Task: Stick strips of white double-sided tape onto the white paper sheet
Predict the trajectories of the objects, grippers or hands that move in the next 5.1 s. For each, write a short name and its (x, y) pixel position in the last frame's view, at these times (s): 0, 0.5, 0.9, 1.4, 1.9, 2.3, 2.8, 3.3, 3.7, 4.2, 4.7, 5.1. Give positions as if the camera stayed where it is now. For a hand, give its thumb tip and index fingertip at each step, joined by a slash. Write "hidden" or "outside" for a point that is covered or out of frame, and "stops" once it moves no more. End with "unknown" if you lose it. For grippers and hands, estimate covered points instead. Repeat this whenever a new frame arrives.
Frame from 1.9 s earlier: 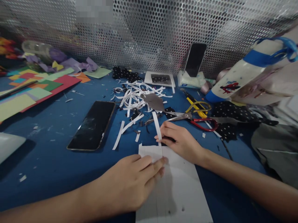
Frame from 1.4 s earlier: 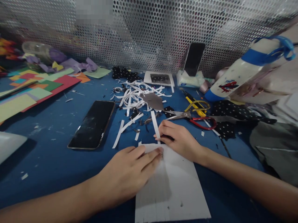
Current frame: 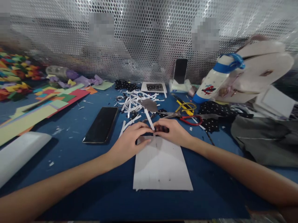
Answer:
white paper sheet: (161, 161) (161, 161) (161, 161) (161, 161) (161, 161) (161, 161) (161, 161) (161, 161) (161, 161) (172, 195) (184, 194) (187, 154)
roll of white double-sided tape: (149, 120) (157, 120) (151, 120) (154, 118) (153, 119) (153, 119) (142, 115) (148, 123) (149, 121) (149, 120) (146, 113) (142, 110)
scissors with red and yellow handles: (183, 115) (182, 114) (196, 116) (186, 137) (181, 137) (179, 137) (184, 119) (187, 120) stops
left hand: (150, 137)/(155, 133) (155, 135)/(163, 134) (153, 139)/(165, 128) (154, 142)/(165, 128) (153, 142)/(165, 128) (154, 141)/(165, 128) (150, 135)/(155, 117) (158, 148)/(163, 134) (155, 145)/(163, 132) (150, 137)/(161, 130) (147, 132)/(157, 123) (144, 125)/(152, 118)
right hand: (154, 133)/(153, 130) (191, 118)/(186, 110) (204, 120)/(207, 119) (192, 143)/(193, 139) (186, 140)/(190, 138) (184, 153)/(182, 133) (191, 125)/(191, 115) (152, 139)/(154, 145) (156, 140)/(150, 142) (154, 180)/(152, 166) (166, 168)/(172, 157) (180, 126)/(189, 130)

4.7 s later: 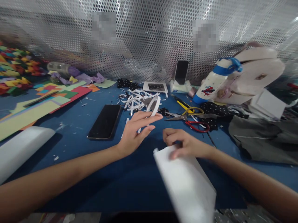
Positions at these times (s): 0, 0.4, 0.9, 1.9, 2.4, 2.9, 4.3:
white paper sheet: (188, 185) (188, 149) (169, 147) (164, 147) stops
roll of white double-sided tape: (153, 108) (149, 106) (160, 109) (171, 126) (168, 129) (171, 129) (175, 125)
left hand: (154, 126)/(163, 118) (151, 120)/(158, 114) (163, 140)/(172, 125) (171, 151)/(180, 128) (169, 145)/(179, 137) (173, 153)/(180, 131) (171, 156)/(167, 154)
right hand: (172, 159)/(176, 151) (184, 122)/(191, 127) (159, 124)/(158, 123) (169, 139)/(167, 138) (168, 143)/(165, 144) (168, 144)/(163, 147) (172, 129)/(166, 133)

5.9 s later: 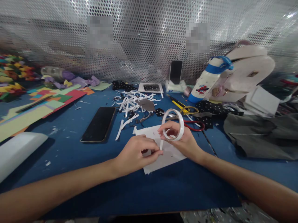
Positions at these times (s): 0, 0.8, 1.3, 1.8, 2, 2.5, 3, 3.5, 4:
roll of white double-sided tape: (173, 125) (167, 135) (164, 140) (160, 140) (160, 140) (159, 141) (158, 141) (157, 144) (154, 144)
left hand: (162, 151)/(159, 159) (158, 173)/(161, 164) (158, 177)/(164, 166) (160, 176)/(167, 164) (161, 177)/(167, 164) (159, 180)/(166, 167) (160, 178)/(167, 164) stops
right hand: (161, 138)/(160, 133) (166, 149)/(163, 146) (165, 149)/(162, 148) (164, 150)/(161, 148) (164, 149)/(161, 147) (164, 149)/(161, 147) (164, 149)/(161, 148) (163, 150)/(160, 148) (163, 152)/(160, 149)

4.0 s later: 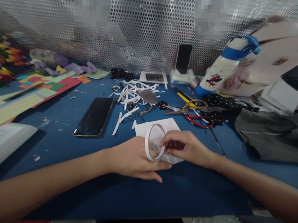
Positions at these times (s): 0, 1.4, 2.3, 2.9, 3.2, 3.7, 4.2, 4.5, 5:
roll of white double-sided tape: (156, 142) (153, 145) (160, 130) (161, 129) (156, 118) (155, 118) (154, 117) (152, 114) (152, 114)
left hand: (161, 183)/(170, 166) (162, 174)/(163, 159) (159, 178)/(167, 166) (157, 163)/(162, 152) (157, 164)/(164, 153) (157, 164)/(164, 153) (157, 151)/(156, 142) (156, 152)/(159, 142) (155, 153)/(160, 145)
right hand: (165, 152)/(162, 148) (165, 149)/(161, 151) (160, 143)/(157, 143) (160, 142)/(157, 143) (158, 131)/(158, 132) (156, 131)/(154, 132) (156, 130)/(155, 131) (154, 128)/(156, 131) (154, 128)/(158, 131)

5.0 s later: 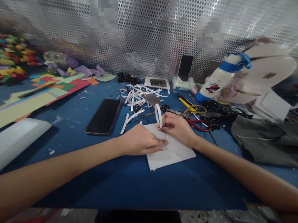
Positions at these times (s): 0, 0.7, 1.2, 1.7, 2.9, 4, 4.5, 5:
roll of white double-sided tape: (158, 116) (158, 113) (158, 113) (157, 110) (158, 113) (155, 112) stops
scissors with red and yellow handles: (189, 115) (189, 115) (189, 115) (189, 115) (188, 115) (183, 131) stops
left hand: (162, 150)/(165, 144) (159, 140)/(161, 135) (158, 133)/(154, 133) (158, 135)/(155, 135) (157, 133)/(169, 127) (157, 135)/(167, 121) stops
right hand: (159, 128)/(164, 131) (159, 124)/(160, 126) (159, 124)/(160, 126) (158, 121)/(158, 122) (197, 122)/(191, 112) (193, 140)/(186, 131) (192, 133)/(184, 127) (193, 142)/(184, 125)

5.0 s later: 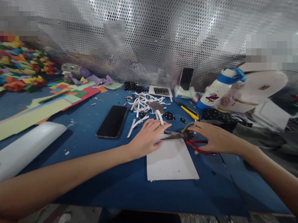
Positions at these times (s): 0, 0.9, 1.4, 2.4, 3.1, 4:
roll of white double-sided tape: (159, 118) (156, 120) (156, 121) (155, 117) (155, 111) (171, 122)
scissors with red and yellow handles: (184, 136) (195, 124) stops
left hand: (162, 140)/(172, 126) (162, 140)/(171, 125) (163, 139)/(171, 125) (163, 137)/(171, 122) (159, 124)/(167, 120) (165, 142)/(181, 138)
right hand: (196, 147)/(186, 131) (163, 132)/(162, 131) (163, 130)/(163, 131) (162, 130)/(162, 128) (172, 124)/(163, 129) (172, 129)/(168, 127)

